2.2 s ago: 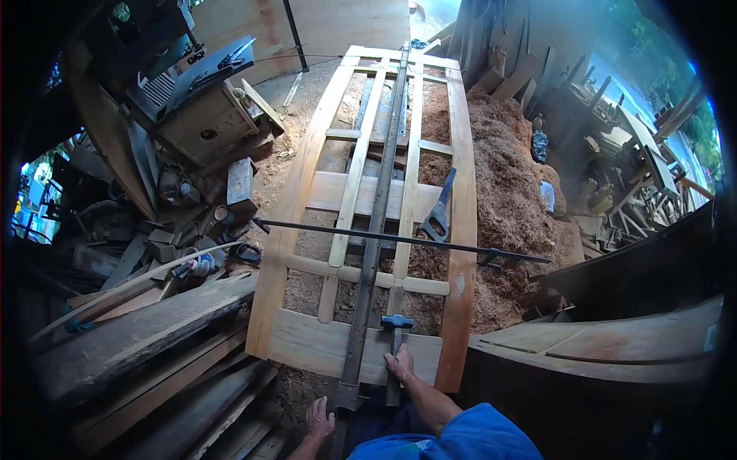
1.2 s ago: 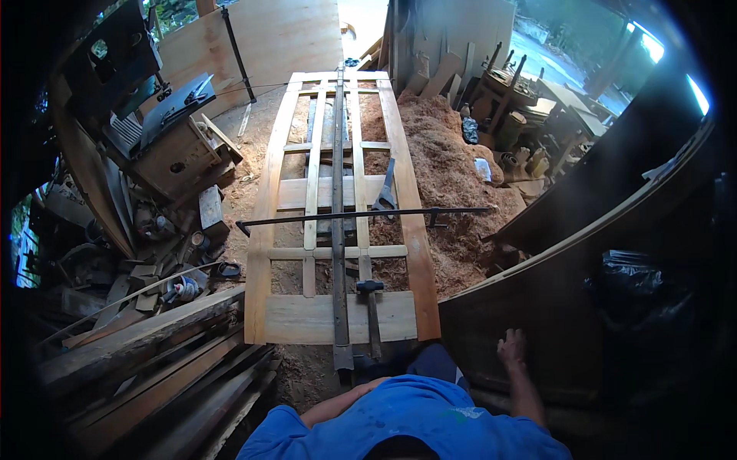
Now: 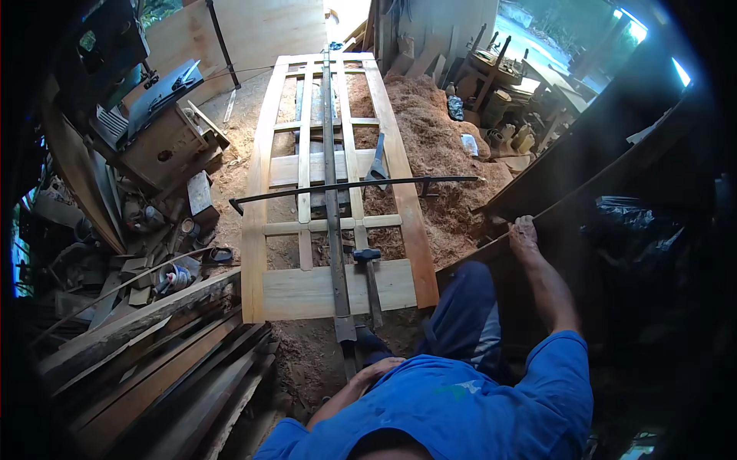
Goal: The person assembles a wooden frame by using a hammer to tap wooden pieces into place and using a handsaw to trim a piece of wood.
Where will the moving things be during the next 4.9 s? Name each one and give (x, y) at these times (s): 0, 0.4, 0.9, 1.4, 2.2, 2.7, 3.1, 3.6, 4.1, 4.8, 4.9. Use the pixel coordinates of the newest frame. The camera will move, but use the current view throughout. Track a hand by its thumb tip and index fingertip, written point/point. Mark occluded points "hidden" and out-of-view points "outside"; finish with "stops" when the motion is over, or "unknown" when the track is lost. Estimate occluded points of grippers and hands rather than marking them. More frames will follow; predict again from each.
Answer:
left hand: (404, 372)/(408, 365) (403, 356)/(407, 349) (387, 329)/(389, 323) (391, 291)/(389, 292) (414, 236)/(408, 245) (451, 161)/(440, 164) (487, 139)/(478, 137) (421, 180)/(413, 185) (430, 180)/(427, 189) (449, 176)/(449, 186) (452, 177)/(452, 186)
right hand: (511, 231)/(516, 229) (513, 246)/(514, 241) (494, 243)/(500, 236) (518, 167)/(520, 167) (546, 208)/(551, 210) (554, 223)/(557, 225) (555, 208)/(555, 209) (551, 182)/(554, 185) (523, 161)/(522, 163) (485, 124)/(484, 123) (483, 123)/(481, 123)

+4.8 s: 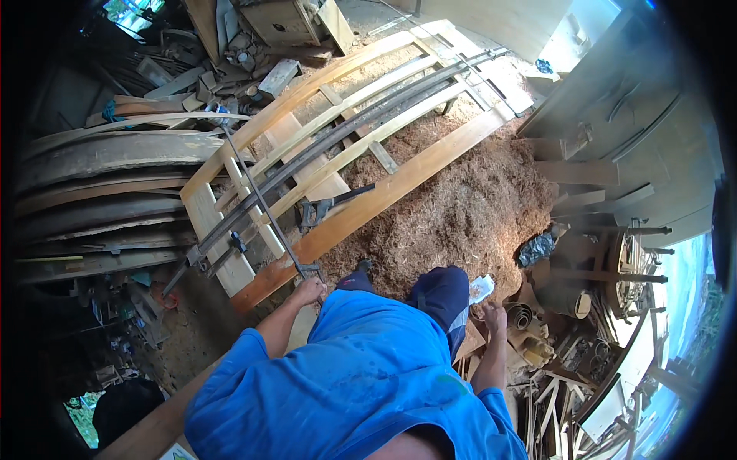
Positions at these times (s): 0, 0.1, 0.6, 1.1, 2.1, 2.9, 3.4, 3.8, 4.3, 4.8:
handsaw with dark handle: (329, 204) (329, 204) (329, 204) (347, 204) (410, 159) (406, 152) stops
left hand: (329, 285)/(325, 288) (324, 288)/(319, 292) (349, 249)/(345, 252) (348, 213)/(346, 202) (384, 129)/(379, 128) (375, 127)/(365, 115) (374, 128)/(364, 115) (383, 130)/(378, 111) (393, 146)/(394, 129) (391, 166)/(387, 166)
right hand: (485, 307)/(489, 303) (484, 303)/(487, 300) (457, 260)/(461, 256) (382, 243)/(387, 237) (402, 177)/(418, 168) (406, 164)/(414, 165) stops

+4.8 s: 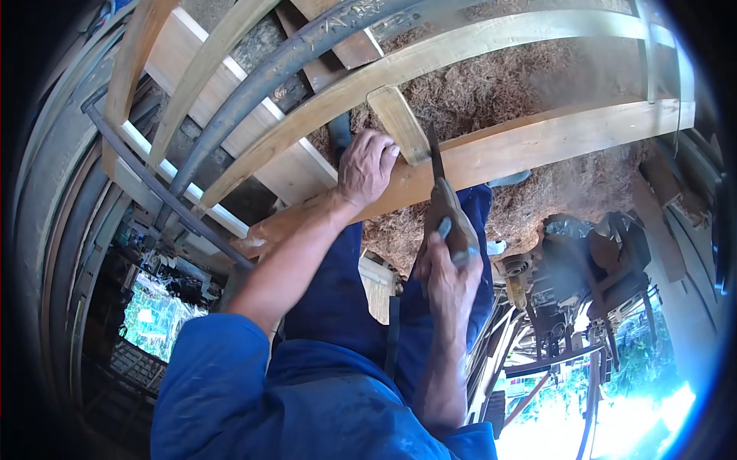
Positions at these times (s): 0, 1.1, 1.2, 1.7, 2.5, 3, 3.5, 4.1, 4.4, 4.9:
handsaw with dark handle: (442, 193) (435, 189) (436, 192) (434, 171) (435, 199) (522, 364) (413, 241) (402, 219) (405, 227) (397, 196)
left hand: (406, 147)/(397, 134) (408, 155)/(391, 170) (407, 155)/(391, 170) (408, 153)/(392, 170) (410, 156)/(387, 172) (398, 156)/(390, 172) (405, 180)/(398, 160) (416, 181)/(398, 162) stops
right hand: (435, 237)/(448, 215) (437, 220)/(437, 218) (437, 227)/(437, 220) (431, 204)/(430, 213) (437, 256)/(436, 258) (464, 389)/(484, 356) (445, 311)/(433, 268) (415, 256)/(425, 229) (415, 266)/(423, 234) (406, 222)/(415, 196)

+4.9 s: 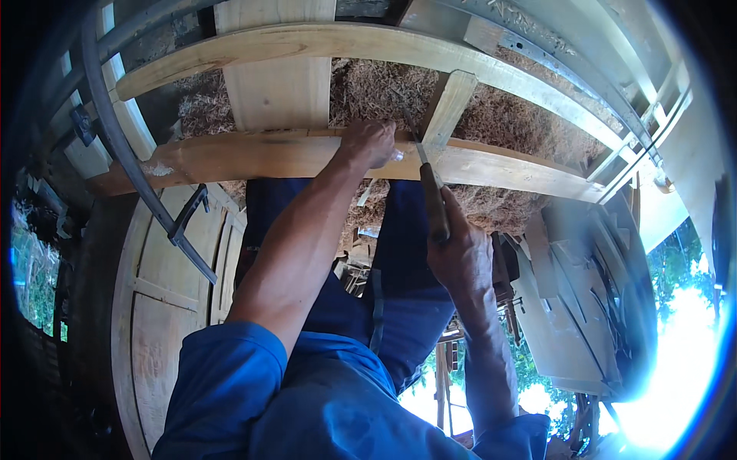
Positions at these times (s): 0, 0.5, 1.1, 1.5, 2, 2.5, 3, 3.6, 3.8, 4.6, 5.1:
handsaw with dark handle: (427, 175) (422, 156) (413, 145) (419, 139) (427, 177) (426, 174) (419, 156) (450, 198) (425, 205) (429, 208) (449, 249)
left hand: (396, 155)/(379, 133) (397, 152)/(381, 132) (392, 144)/(384, 133) (397, 151)/(385, 136) (397, 152)/(380, 130) (398, 146)/(380, 118) (396, 158)/(383, 128) (394, 151)/(377, 124) (396, 149)/(378, 125) (389, 159)/(368, 131) (385, 153)/(368, 136)
right hand: (435, 204)/(441, 181) (430, 190)/(440, 167) (424, 178)/(432, 160) (424, 186)/(433, 164) (431, 236)/(440, 208) (433, 216)/(441, 187) (423, 189)/(435, 163) (448, 237)/(455, 204) (428, 253)/(435, 223) (433, 272)/(445, 237) (456, 329)/(466, 296)

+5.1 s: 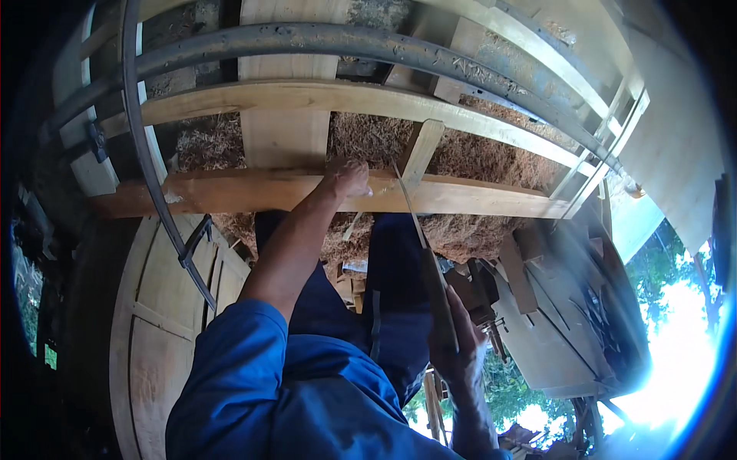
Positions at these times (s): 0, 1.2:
handsaw with dark handle: (428, 259) (433, 290)
left hand: (368, 189)/(353, 175) (390, 177)/(378, 160)
right hand: (442, 323)/(446, 293) (419, 326)/(430, 315)

